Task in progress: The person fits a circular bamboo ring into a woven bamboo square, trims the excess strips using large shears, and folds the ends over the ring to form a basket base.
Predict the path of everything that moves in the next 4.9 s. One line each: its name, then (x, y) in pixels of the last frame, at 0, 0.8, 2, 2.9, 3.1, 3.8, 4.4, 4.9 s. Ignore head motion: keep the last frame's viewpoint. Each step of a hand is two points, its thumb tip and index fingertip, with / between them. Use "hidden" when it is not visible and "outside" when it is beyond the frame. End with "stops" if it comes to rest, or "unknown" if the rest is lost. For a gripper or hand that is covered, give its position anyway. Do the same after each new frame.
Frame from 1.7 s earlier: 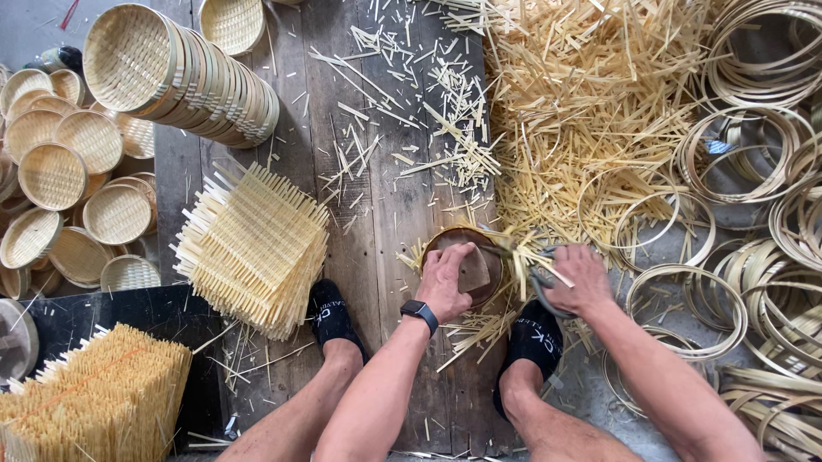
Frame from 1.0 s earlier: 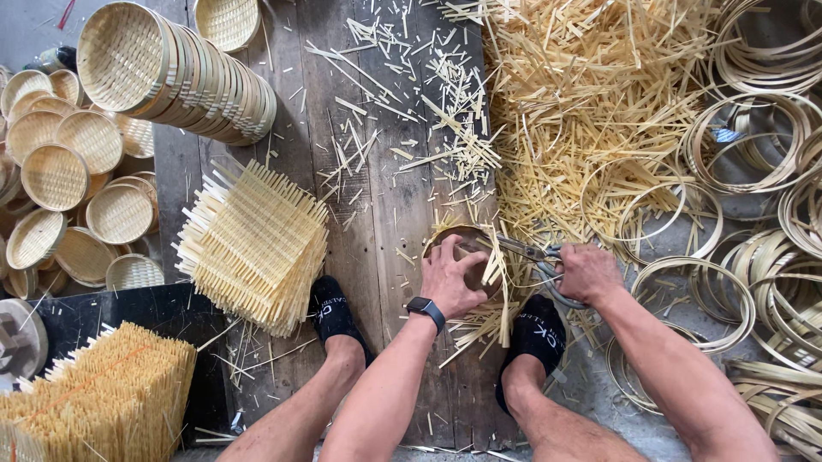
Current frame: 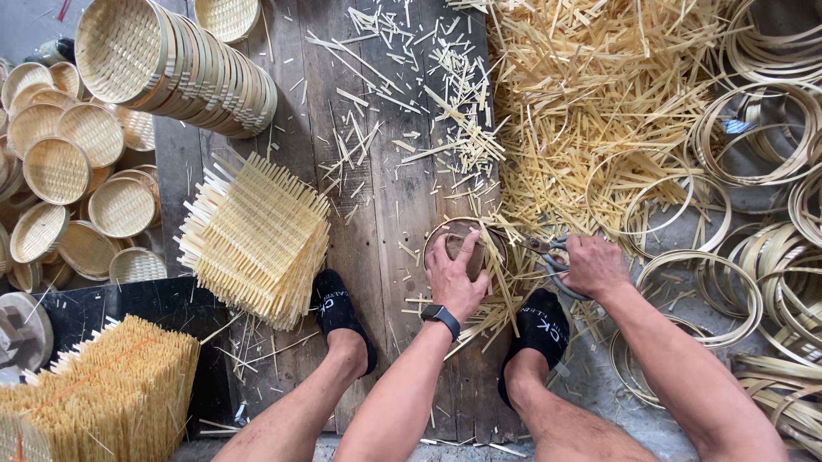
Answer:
large metal shears: (546, 250) (538, 250) (594, 186) (592, 232) stops
round wooden mold with block handle: (466, 254) (470, 259) (459, 251) (476, 269) (476, 269) (470, 270) (465, 274) (492, 272)
round woven bamboo basket: (465, 222) (468, 227) (460, 214) (481, 302) (478, 302) (473, 310) (466, 312) (478, 245)
left hand: (483, 275)/(476, 232) (463, 290)/(494, 270) (568, 291)/(521, 270) (482, 226)/(474, 222) (480, 222)/(473, 219) (434, 260)/(428, 257) (437, 288)/(442, 288) (457, 263)/(459, 249)
right hand: (553, 261)/(577, 249) (564, 261)/(576, 259) (604, 211)/(613, 213) (510, 258)/(513, 256) (511, 258)/(514, 259) (509, 271)/(509, 274) (507, 274)/(503, 278) (477, 291)/(519, 251)

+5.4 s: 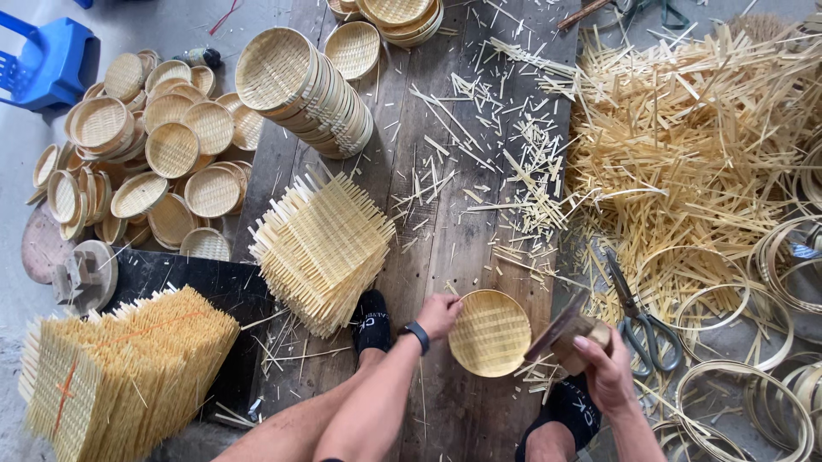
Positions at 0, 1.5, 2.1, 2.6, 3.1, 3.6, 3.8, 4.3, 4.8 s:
round wooden mold with block handle: (569, 334) (505, 310) hidden hidden hidden hidden hidden hidden hidden
round woven bamboo basket: (489, 332) (407, 66) stops
woven bamboo mat: (326, 244) (329, 237) (504, 288) (504, 306) (505, 309) (514, 310) stops
thin bamboo ring: hidden hidden hidden hidden (757, 415) (642, 282) (588, 307) (564, 422) (532, 322)
left hand: (463, 302)/(464, 302) (360, 259)/(352, 245) (484, 340)/(501, 330) (467, 307)/(459, 297) (473, 310)/(461, 296) (515, 275)/(521, 269) (515, 268)/(534, 270) (524, 281)/(535, 347) (472, 271)/(497, 296)
right hand: (581, 343)/(583, 322) (545, 330)/(534, 340) (577, 317)/(556, 317) (540, 320)/(546, 311) (638, 316)/(654, 308) (700, 335)/(688, 330) (655, 345)/(635, 331) (529, 368)/(531, 348) (579, 287)/(568, 281)

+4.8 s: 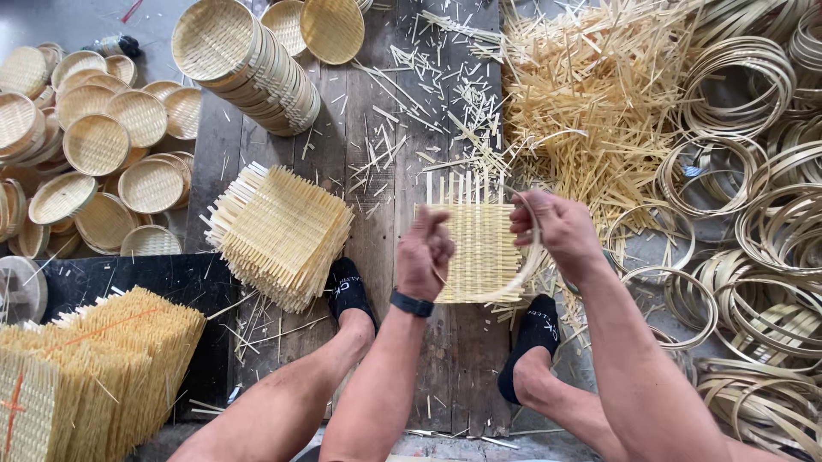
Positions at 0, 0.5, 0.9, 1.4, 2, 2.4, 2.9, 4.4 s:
thin bamboo ring: (485, 246) (475, 273) (460, 246) (460, 252) (460, 250) (460, 251) (467, 253) (470, 251)
left hand: (425, 209)/(451, 228) (437, 223)/(429, 240) (406, 224)/(413, 227) (422, 251)/(417, 240) (422, 250)/(416, 244) (422, 252)/(415, 246) (444, 217)/(437, 211) (463, 213)/(464, 210)
right hand: (520, 206)/(510, 205) (508, 218)/(521, 244) (496, 240)/(493, 234) (499, 248)/(503, 240) (499, 246)/(504, 238) (497, 249)/(504, 243) (477, 262)/(478, 287) (465, 280)/(471, 291)

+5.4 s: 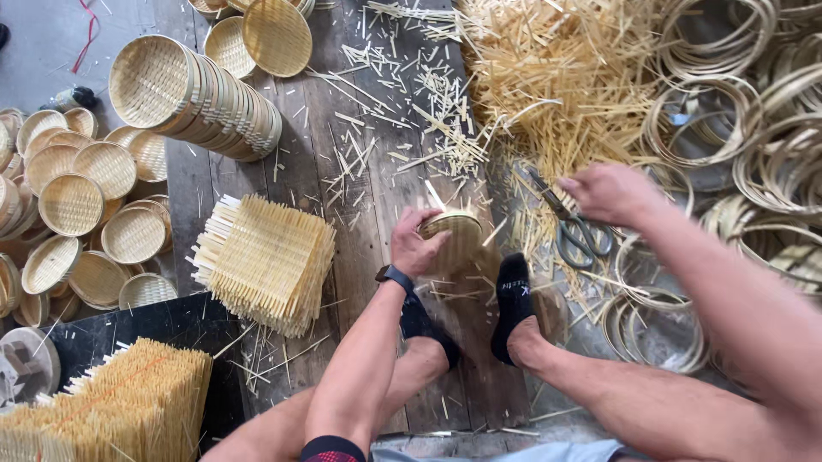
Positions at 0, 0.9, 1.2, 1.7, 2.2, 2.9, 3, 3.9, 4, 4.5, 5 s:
large metal shears: (568, 218) (556, 242) (535, 257) (516, 242) (522, 247) (513, 237) (518, 239) (512, 243) (512, 244) (521, 243) (522, 251)
round wooden mold with block handle: (452, 241) (444, 239) (456, 246) (454, 245) (457, 245) (466, 249) (466, 249) (461, 251) (460, 249) (468, 253) (455, 250)
left hand: (446, 235)/(438, 215) (460, 267)/(426, 226) (465, 271)/(456, 222) (482, 260)/(457, 226) (483, 259)/(459, 224) (472, 277)/(480, 239) (468, 278)/(480, 243) (476, 265)/(462, 239) (477, 263)/(451, 232) (476, 274)/(462, 232) (480, 252)/(435, 234)
right hand: (565, 185)/(583, 201) (555, 276)/(565, 266) (532, 275)/(554, 261) (530, 255)/(547, 243) (533, 255)/(552, 253) (537, 240)/(548, 235) (541, 242)/(552, 239) (528, 247)/(541, 239) (533, 247)/(545, 242) (537, 252)/(551, 240) (532, 262)/(547, 239)

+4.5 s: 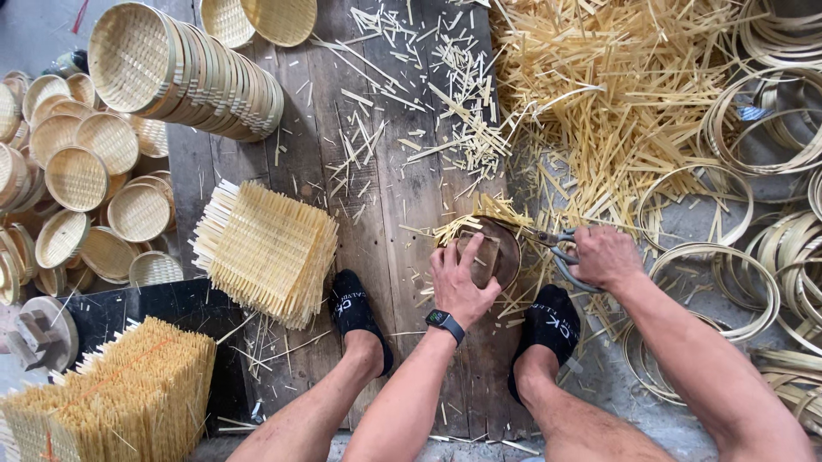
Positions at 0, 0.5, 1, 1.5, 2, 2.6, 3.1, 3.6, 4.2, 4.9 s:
large metal shears: (550, 241) (549, 252) (551, 258) (539, 254) (534, 247) (560, 261) (577, 219) (590, 216) stops
round wooden mold with block handle: (484, 257) (470, 253) (481, 252) (482, 257) (483, 258) (484, 266) (491, 269) (492, 277) (482, 273) (472, 254)
woven bamboo mat: (470, 223) (468, 221) (479, 217) (480, 221) (479, 221) (481, 232) (491, 232) (493, 240) (481, 235) (471, 215)
left hand: (492, 280)/(478, 233) (498, 256)/(449, 233) (498, 268)/(458, 225) (490, 287)/(483, 225) (496, 283)/(476, 225) (480, 298)/(503, 247) (470, 234)/(452, 217) (477, 232)/(474, 232) (446, 269)/(441, 267) (455, 281)/(461, 279)
right hand: (568, 252)/(586, 240) (560, 263)/(581, 239) (567, 242)/(576, 237) (549, 249)/(568, 230) (543, 260)/(570, 231) (576, 257)/(580, 248) (564, 250)/(588, 237) (520, 256)/(522, 256) (519, 266)/(521, 267) (503, 277)/(501, 284)

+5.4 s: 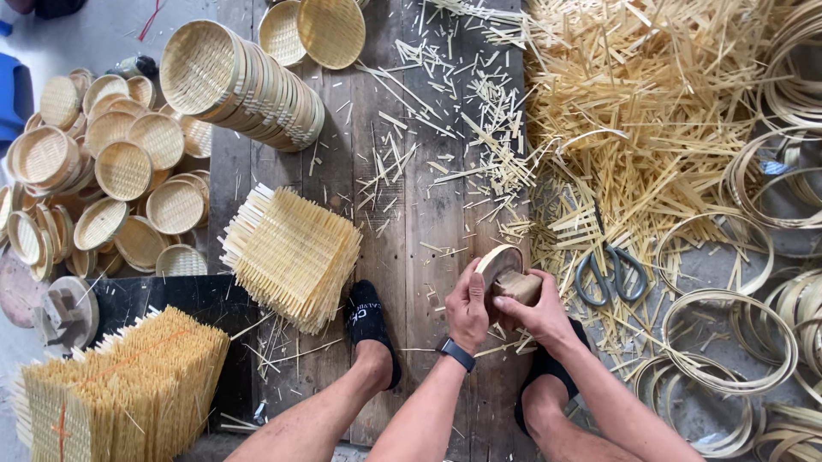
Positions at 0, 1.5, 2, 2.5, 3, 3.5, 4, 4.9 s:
round wooden mold with block handle: (511, 285) (499, 273) (500, 274) hidden hidden hidden hidden hidden
woven bamboo mat: (496, 261) outside stops
woven bamboo square: (294, 253) (294, 253) (296, 245) (465, 255) (492, 280) (498, 279) (508, 274) (508, 274)
small bunch of bamboo rings: (730, 341) (730, 341) (730, 341) (730, 341) (730, 341) (730, 341) (771, 341) (762, 265)
left hand: (477, 274)/(476, 258) (462, 268)/(459, 259) (325, 268)/(300, 246) (455, 318)/(469, 306) (452, 286)/(443, 273) (458, 283)/(436, 267) (439, 274)/(426, 262) (443, 276)/(432, 265)
right hand: (498, 301)/(532, 270) (521, 282)/(522, 277) (532, 296)/(525, 308) (576, 276)/(550, 274) (531, 293)/(533, 283) (669, 284)/(689, 276) (702, 340)/(709, 336) (709, 286)/(713, 282)

